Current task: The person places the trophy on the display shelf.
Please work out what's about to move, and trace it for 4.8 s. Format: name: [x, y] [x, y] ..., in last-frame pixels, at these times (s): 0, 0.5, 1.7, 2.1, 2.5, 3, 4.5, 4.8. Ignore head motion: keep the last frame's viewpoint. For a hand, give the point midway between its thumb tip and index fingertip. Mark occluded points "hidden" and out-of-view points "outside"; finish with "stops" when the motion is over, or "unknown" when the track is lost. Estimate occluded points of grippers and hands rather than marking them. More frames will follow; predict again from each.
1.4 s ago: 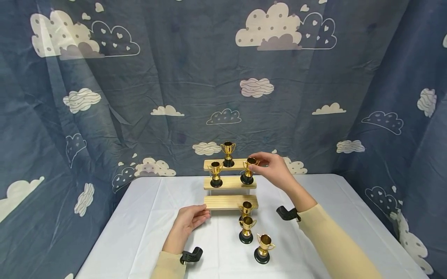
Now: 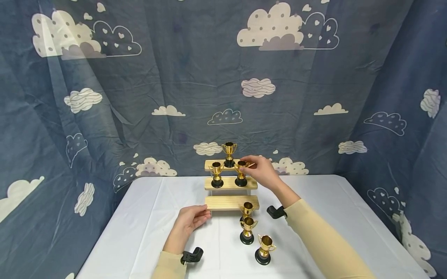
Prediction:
right hand: [246, 164] [246, 164] [260, 166] [265, 177] [266, 193] [267, 219] [267, 240] [267, 240]

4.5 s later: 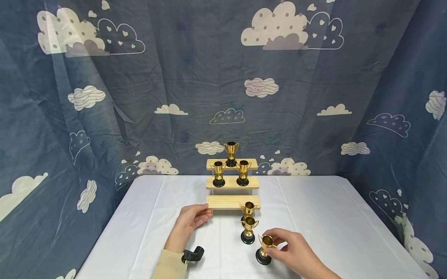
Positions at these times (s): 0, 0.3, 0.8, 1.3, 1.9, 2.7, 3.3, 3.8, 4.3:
small gold trophy with black base: [265, 250] [265, 249] [265, 249] [265, 249] [264, 244] [257, 226] [247, 204] [236, 191] [231, 189]
right hand: [268, 240] [268, 240] [268, 239] [268, 238] [268, 231] [262, 214] [254, 194] [244, 181] [235, 178]

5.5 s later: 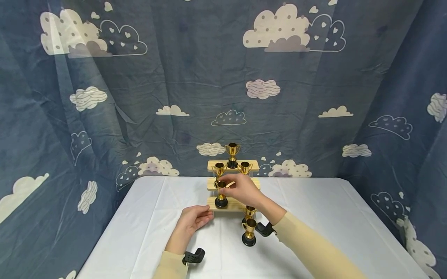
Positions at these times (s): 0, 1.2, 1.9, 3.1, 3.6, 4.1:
right hand: [225, 184] [221, 187] [225, 187] [238, 190] [247, 197] [251, 205]

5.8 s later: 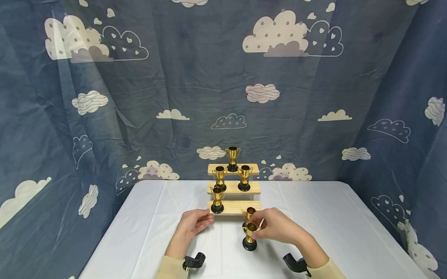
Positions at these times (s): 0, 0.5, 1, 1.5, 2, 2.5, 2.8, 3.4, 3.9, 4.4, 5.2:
small gold trophy with black base: [251, 236] [250, 236] [248, 238] [249, 232] [247, 224] [244, 212] [242, 205] [238, 193] [235, 196] stops
right hand: [254, 230] [254, 229] [253, 229] [253, 224] [252, 216] [249, 204] [247, 197] [243, 185] [240, 188] stops

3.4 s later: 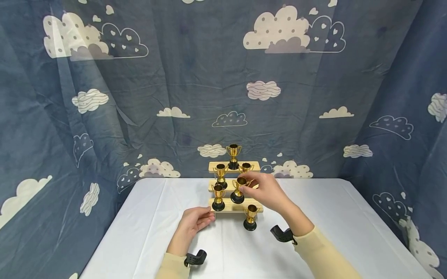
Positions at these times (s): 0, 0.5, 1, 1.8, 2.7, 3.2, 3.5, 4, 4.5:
right hand: [245, 183] [241, 186] [240, 187] [239, 188] [241, 186] [246, 185] [251, 187] [256, 195] [255, 205]

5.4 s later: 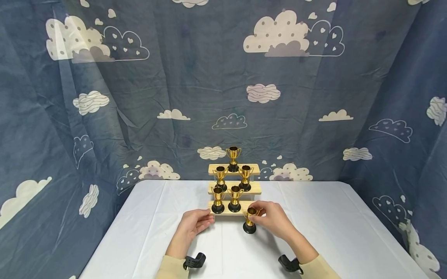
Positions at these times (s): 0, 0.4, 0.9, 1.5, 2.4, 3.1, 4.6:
small gold trophy with black base: [250, 220] [251, 220] [250, 220] [252, 219] [253, 210] [255, 196] [252, 198]
right hand: [255, 212] [255, 212] [255, 212] [257, 209] [257, 201] [261, 186] [257, 189]

